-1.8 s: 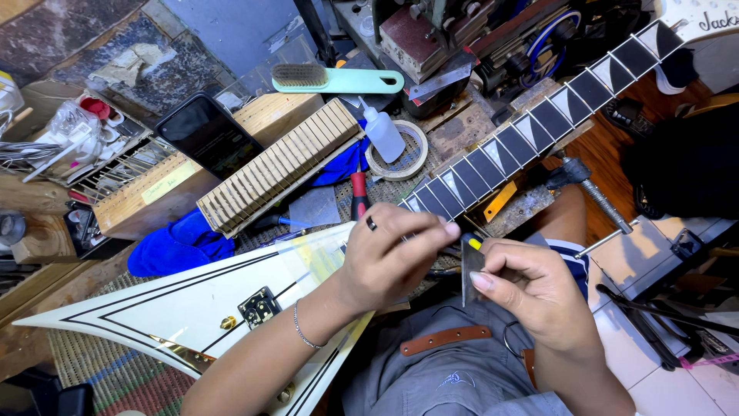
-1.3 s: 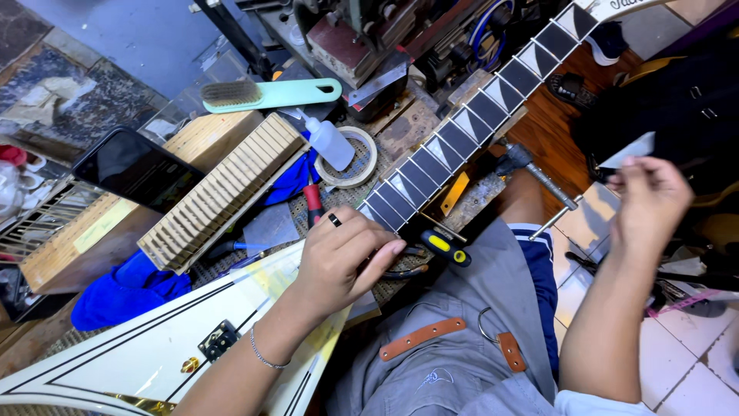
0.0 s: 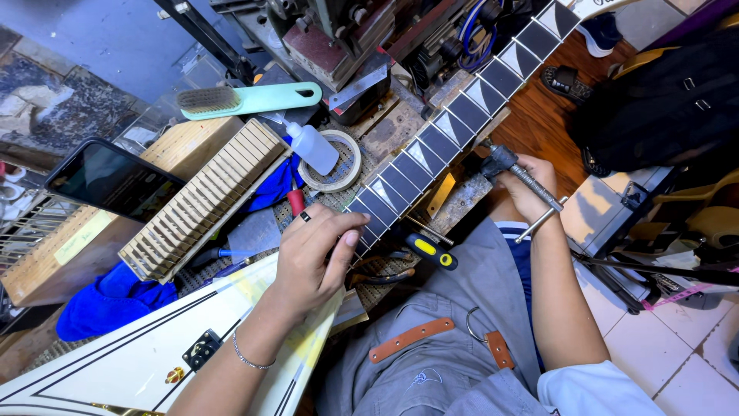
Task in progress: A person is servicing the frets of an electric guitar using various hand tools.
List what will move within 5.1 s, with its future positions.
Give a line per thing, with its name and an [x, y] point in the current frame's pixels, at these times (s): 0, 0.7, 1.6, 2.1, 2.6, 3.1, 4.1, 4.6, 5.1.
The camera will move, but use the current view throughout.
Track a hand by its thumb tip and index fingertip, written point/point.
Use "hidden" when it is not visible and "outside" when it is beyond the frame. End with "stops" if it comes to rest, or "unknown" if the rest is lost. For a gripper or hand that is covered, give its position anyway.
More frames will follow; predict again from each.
left hand: [352, 232]/[369, 222] [355, 213]/[360, 194] [342, 212]/[339, 215] [309, 309]/[295, 283] [292, 296]/[286, 299] [207, 181]/[213, 177] [229, 181]/[233, 186] [316, 229]/[312, 213] [325, 250]/[329, 233]
right hand: [498, 177]/[495, 164] [514, 170]/[513, 158] [499, 184]/[502, 172] [499, 183]/[501, 178] [496, 183]/[497, 174] [493, 181]/[498, 164] [496, 179]/[502, 164] [512, 181]/[515, 167] [486, 240]/[483, 209]

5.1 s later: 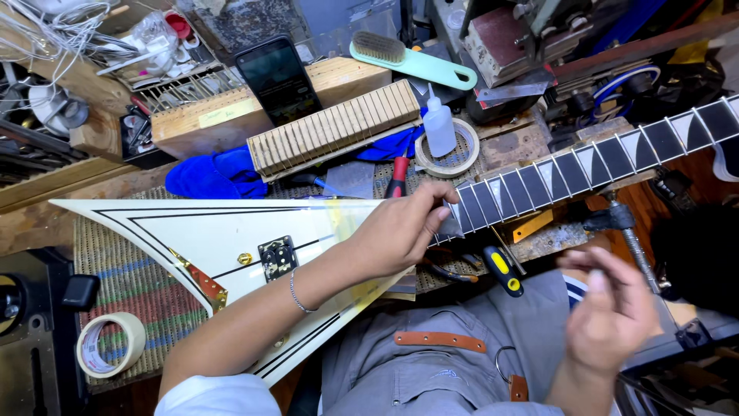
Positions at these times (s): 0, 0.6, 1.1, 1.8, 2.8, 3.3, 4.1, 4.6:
dull grey utility blade: hidden [473, 237] [484, 232] [474, 237] [422, 330] [392, 344] [385, 335] [388, 327]
left hand: [443, 213]/[451, 200] [464, 239]/[470, 226] [468, 230]/[473, 215] [456, 210]/[455, 231] [431, 346]/[431, 345] [385, 359]/[369, 371] [386, 339]/[366, 352] [384, 339]/[364, 352]
right hand: [589, 276]/[596, 249] [477, 247]/[485, 221] [504, 241]/[514, 229] [476, 250]/[486, 229] [433, 334]/[430, 331] [402, 305]/[394, 294] [498, 278]/[494, 264] [540, 237]/[552, 223]

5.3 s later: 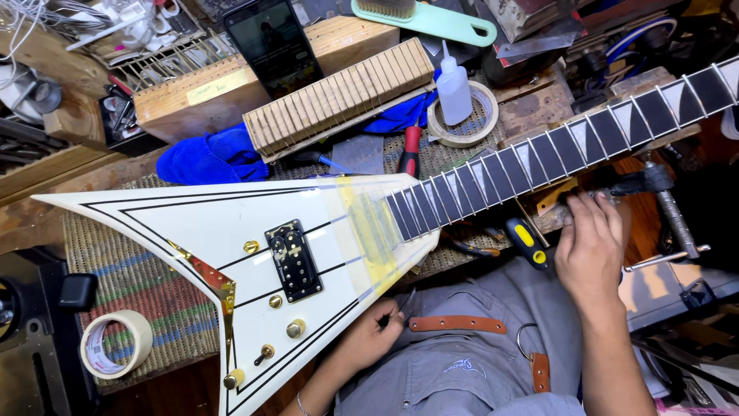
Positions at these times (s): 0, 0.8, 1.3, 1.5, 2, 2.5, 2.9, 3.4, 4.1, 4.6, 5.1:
dull grey utility blade: [409, 304] [446, 296] [441, 290] [438, 287] [436, 288] [439, 292] [431, 287] stops
shiny utility blade with a hole: [555, 195] [555, 212] [555, 223] [554, 227] [535, 270] [517, 310] [449, 300] hidden hidden hidden hidden
left hand: [402, 314]/[387, 328] [441, 307]/[427, 324] [437, 300]/[429, 320] [433, 296]/[427, 317] [432, 296]/[431, 313] [436, 306]/[429, 325] [427, 299]/[422, 321] [427, 297]/[421, 319] [425, 294]/[418, 318] stops
right hand: [573, 219]/[570, 198] [571, 234]/[554, 208] [556, 234]/[549, 227] [553, 236]/[550, 230] [544, 246]/[548, 243] [528, 301]/[525, 290] [450, 305]/[444, 292] [444, 301]/[438, 295] [446, 296]/[439, 291] [446, 303]/[434, 294] [441, 299]/[431, 292]

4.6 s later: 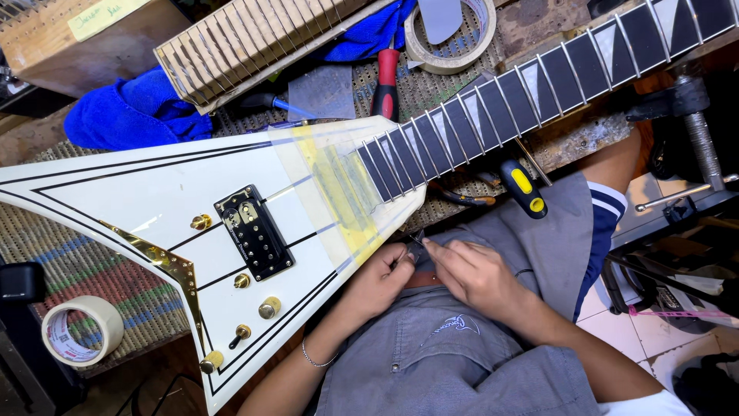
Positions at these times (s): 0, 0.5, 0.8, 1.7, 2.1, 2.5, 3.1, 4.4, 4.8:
dull grey utility blade: [416, 242] [414, 244] [414, 243] [415, 243] [415, 244] [414, 245] [415, 243] [448, 287] [445, 280]
left hand: [414, 254]/[405, 276] [412, 254]/[404, 275] [413, 257]/[402, 275] [413, 254]/[405, 275] [412, 254]/[405, 275] [411, 252]/[406, 273] [413, 255]/[408, 275] [440, 297]/[407, 311] [432, 286]/[410, 301]
right hand: [436, 262]/[423, 254] [431, 258]/[420, 252] [428, 262]/[417, 257] [429, 256]/[423, 252] [429, 254]/[422, 250] [424, 262]/[419, 257] [428, 250]/[420, 244] [488, 266]/[463, 260] [467, 273]/[468, 280]

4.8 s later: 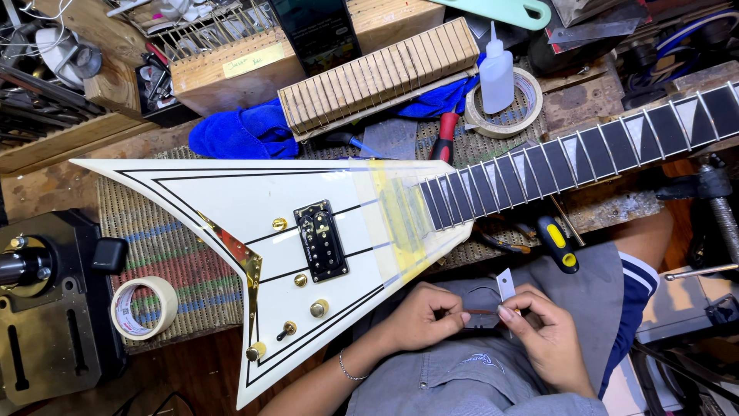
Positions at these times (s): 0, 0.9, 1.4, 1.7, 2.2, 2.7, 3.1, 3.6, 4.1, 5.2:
dull grey utility blade: [480, 313] [471, 291] [461, 283] [457, 279] [454, 276] stops
shiny utility blade with a hole: [508, 296] [493, 295] [492, 288] [495, 286] [470, 273] [469, 272] [467, 272] [466, 272] hidden hidden
left hand: [469, 316]/[446, 327] [473, 303]/[468, 300] [457, 290]/[462, 284] [454, 287]/[453, 282] [448, 281]/[444, 279] [448, 283]/[444, 282] stops
right hand: [501, 311]/[501, 318] [485, 311]/[482, 318] [484, 308]/[476, 294] [494, 298]/[502, 276] [480, 289]/[471, 283] [477, 285]/[467, 282] [476, 283]/[468, 278] [477, 283]/[467, 278] [467, 291]/[464, 279] [469, 283]/[464, 280]

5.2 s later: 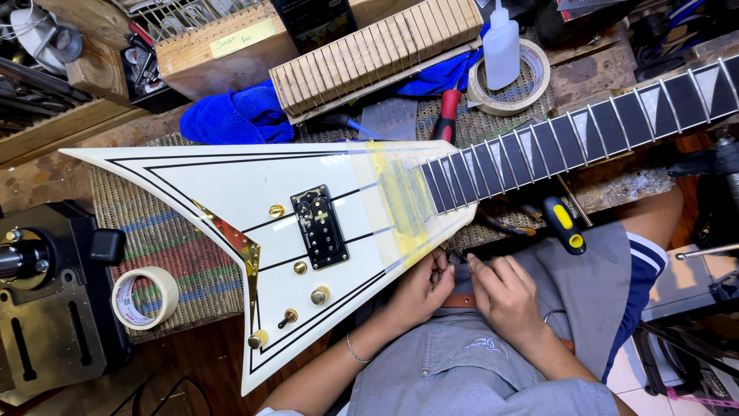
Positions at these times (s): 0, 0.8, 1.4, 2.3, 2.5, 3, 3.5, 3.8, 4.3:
shiny utility blade with a hole: hidden [471, 253] [471, 253] [472, 253] [472, 253] [472, 252] [471, 251] [478, 250] [504, 281]
right hand: [472, 266]/[467, 262] [476, 261]/[471, 260] [475, 261]/[468, 259] [478, 262]/[472, 260] [478, 263]/[470, 260] [477, 260]/[471, 259] [477, 260]/[471, 257] [481, 257]/[481, 252] [503, 288]/[507, 264]

